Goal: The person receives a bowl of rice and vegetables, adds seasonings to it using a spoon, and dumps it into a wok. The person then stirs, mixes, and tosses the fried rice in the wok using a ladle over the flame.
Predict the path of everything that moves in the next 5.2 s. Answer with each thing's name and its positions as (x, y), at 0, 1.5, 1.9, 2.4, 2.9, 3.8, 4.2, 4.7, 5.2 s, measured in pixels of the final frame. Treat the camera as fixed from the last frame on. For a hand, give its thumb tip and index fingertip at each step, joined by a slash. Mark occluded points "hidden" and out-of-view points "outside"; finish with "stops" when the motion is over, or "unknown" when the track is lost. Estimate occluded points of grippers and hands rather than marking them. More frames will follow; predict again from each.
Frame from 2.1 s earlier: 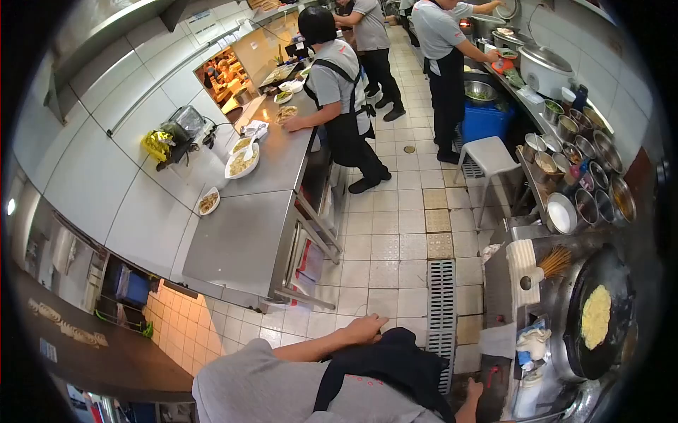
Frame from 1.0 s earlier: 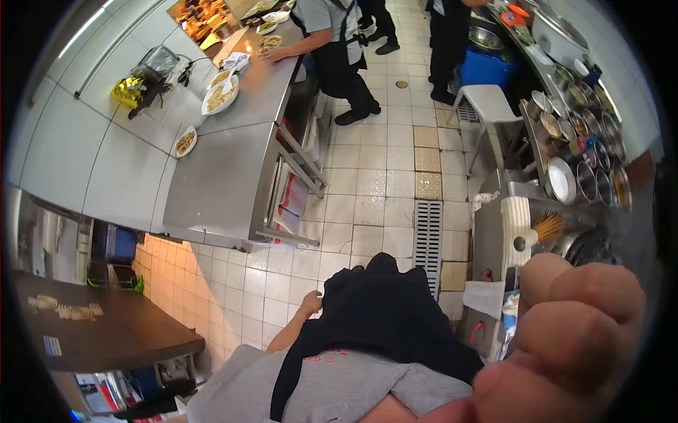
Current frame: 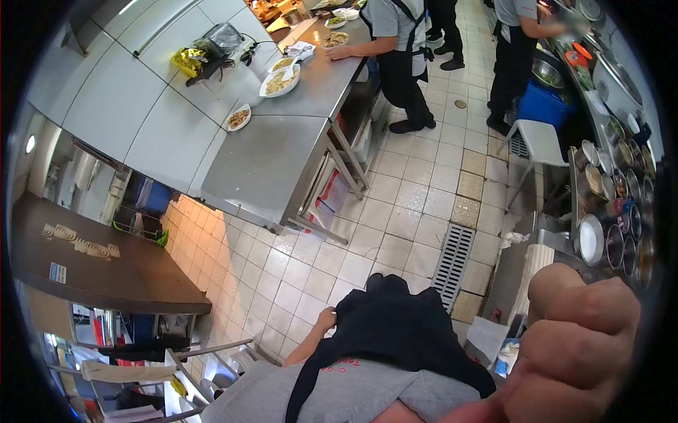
steel mixing bowl: hidden hidden (135, 342) (135, 342) (135, 342) (267, 128) (271, 128) (299, 130) (411, 104)
left hand: (337, 315)/(336, 309) (333, 296)/(332, 292) (338, 292)/(335, 286) (329, 296)/(327, 287) (298, 271)/(295, 268) (270, 152)/(274, 153) (275, 153)/(271, 152) (282, 150)/(281, 144) (378, 122)/(385, 114)
right hand: (453, 407)/(514, 372) (458, 318)/(449, 324) (457, 318)/(449, 324) (459, 323)/(454, 328) (462, 332)/(462, 336) (413, 285)/(414, 290) (411, 279)/(411, 285) (429, 300)/(426, 306) (520, 226)/(526, 229)

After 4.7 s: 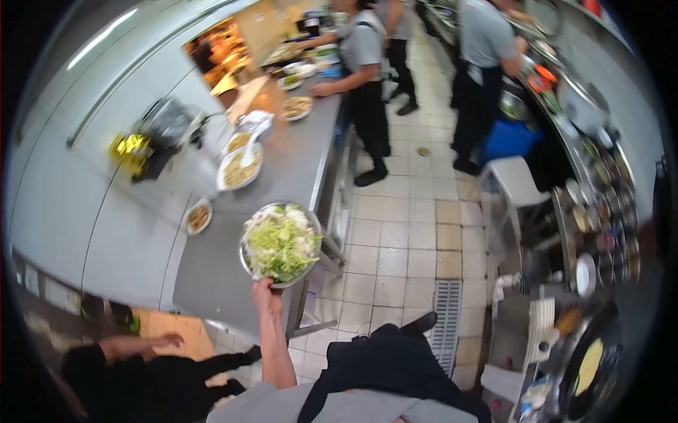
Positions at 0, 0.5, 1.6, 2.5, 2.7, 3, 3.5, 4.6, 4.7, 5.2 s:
steel mixing bowl: (281, 244) (417, 206) (549, 164) (566, 177) (565, 179) (564, 172) (559, 173) (551, 169) (552, 168) (557, 164)
small metal seasoning spoon: hidden (587, 228) (593, 212) (604, 208) (591, 219) (587, 222) (598, 212) (588, 196) (594, 188) (600, 187)
left hand: (270, 279)/(265, 269) (385, 237)/(389, 222) (527, 153)/(531, 152) (550, 160)/(554, 162) (548, 162)/(552, 164) (542, 158)/(546, 159) (540, 159)/(543, 160) (536, 156)/(539, 156) (536, 155)/(539, 155) (545, 151)/(547, 151)
right hand: (446, 372)/(444, 378) (526, 294)/(529, 292) (594, 210)/(594, 213) (607, 207)/(606, 208) (594, 221)/(593, 223) (593, 228)/(591, 229) (606, 218)/(603, 218) (595, 201)/(592, 202) (601, 195)/(598, 194) (607, 195)/(604, 194)

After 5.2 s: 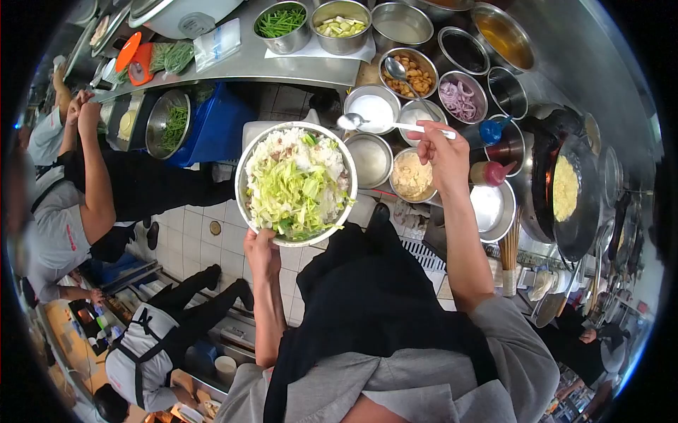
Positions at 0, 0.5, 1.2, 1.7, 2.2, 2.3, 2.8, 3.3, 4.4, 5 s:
steel mixing bowl: (296, 184) (296, 173) (322, 158) (334, 158) (345, 183) (352, 200) (550, 258) (594, 198) (625, 241) (417, 389)
small metal seasoning spoon: (396, 126) (406, 121) (449, 148) (447, 145) (433, 186) (436, 200) (436, 200) (436, 200) hidden hidden
long metal ladle with wooden handle: (572, 278) (572, 278) (572, 278) (572, 278) (572, 278) (572, 278) (572, 278) (572, 278) (615, 260) (579, 235)
left hand: (271, 231)/(269, 216) (268, 220)/(266, 204) (281, 200)/(283, 186) (289, 197)/(292, 183) (297, 222)/(301, 198) (298, 239)/(304, 214) (525, 275)/(534, 260) (594, 194)/(590, 188) (619, 257)/(619, 254) (421, 401)/(417, 399)
right hand: (429, 126)/(418, 123) (433, 125)/(424, 121) (473, 160)/(465, 154) (466, 159)/(461, 152) (441, 197)/(445, 190) (454, 218)/(469, 206) (506, 350)/(512, 342) (527, 350)/(528, 347) (604, 302)/(613, 287) (585, 279)/(587, 262)

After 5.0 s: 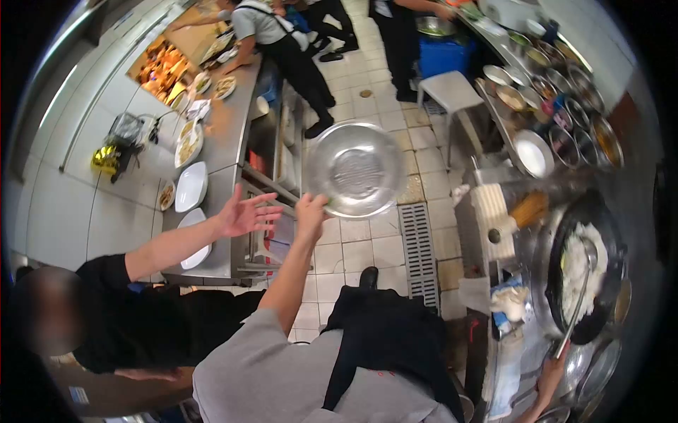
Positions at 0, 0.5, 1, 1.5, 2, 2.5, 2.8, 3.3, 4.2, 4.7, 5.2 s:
steel mixing bowl: (356, 169) (201, 180) hidden hidden hidden hidden hidden hidden hidden hidden hidden
long metal ladle with wooden handle: (578, 301) (577, 299) (577, 324) (584, 336) (574, 333) (594, 323) (596, 309) (598, 309) (575, 334) (617, 328) (611, 325)
crumpled cream cloth: (510, 304) (510, 304) (510, 304) (510, 304) (510, 304) (519, 305) (514, 305) (538, 268) (540, 284) (550, 272) (543, 282)
left hand: (325, 197)/(326, 192) (196, 194)/(209, 192) (436, 244)/(433, 248) (478, 300)/(478, 276) (467, 295)/(463, 290) (513, 316)/(532, 303) (510, 312)/(529, 302) (558, 255)/(554, 272) (554, 284)/(553, 288) (564, 274)/(562, 274) (558, 283)/(556, 287)
right hand: (550, 366)/(568, 342) (555, 335)/(572, 323) (548, 373)/(567, 355) (549, 396)/(570, 375) (542, 386)/(563, 367) (566, 373)/(583, 356) (575, 346)/(590, 332) (560, 352)/(581, 341) (542, 382)/(555, 370) (575, 366)/(589, 360) (621, 339)/(616, 346)

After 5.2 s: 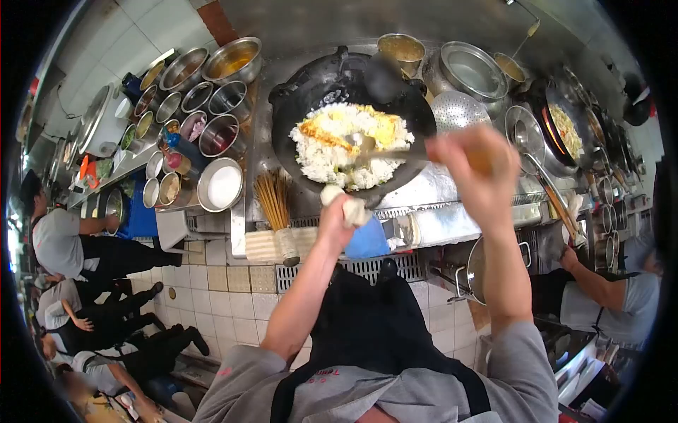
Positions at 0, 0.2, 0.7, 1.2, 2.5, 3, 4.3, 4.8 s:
long metal ladle with wooden handle: (408, 155) (399, 78) (380, 69) (370, 84) (414, 26) (413, 21) (378, 65) (351, 73)
black wok: (353, 132) (352, 159) (349, 146) (353, 139) (351, 117) stops
crumpled cream cloth: (346, 206) (347, 266) (342, 241) (340, 212) (352, 231) (365, 225) (363, 230) (363, 230)
left hand: (348, 195)/(352, 197) (351, 255)/(349, 242) (345, 234)/(347, 230) (341, 202)/(344, 204) (368, 228)/(355, 216) (376, 242)/(374, 210) (322, 295)/(314, 282) (320, 306)/(313, 295)
right hand: (439, 145)/(447, 150) outside/(443, 7) outside outside (404, 18)/(413, 35) (403, 13)/(413, 30) outside outside/(375, 3)

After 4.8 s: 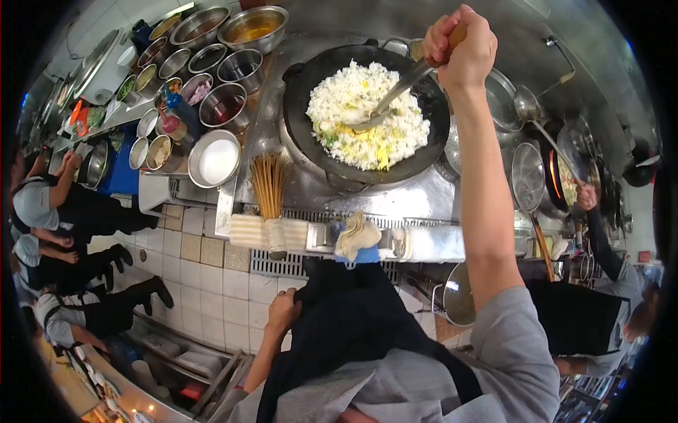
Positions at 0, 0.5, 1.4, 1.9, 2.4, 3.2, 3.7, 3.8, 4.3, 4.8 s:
long metal ladle with wooden handle: (405, 85) (430, 81) (445, 96) (458, 107) (482, 67) (449, 97) (414, 90) (412, 86) (445, 99) (390, 72)
left hand: (299, 303)/(294, 290) (325, 293)/(323, 282) (399, 268)/(396, 256) (398, 276)/(396, 263) (335, 309)/(325, 300) (296, 305)/(291, 301) (287, 257)/(262, 246) (288, 244)/(261, 231) (280, 243)/(261, 228) (275, 240)/(254, 226)
right hand: (471, 2)/(455, 20) (522, 14)/(507, 29) (479, 20)/(475, 44) (488, 32)/(484, 56) unknown

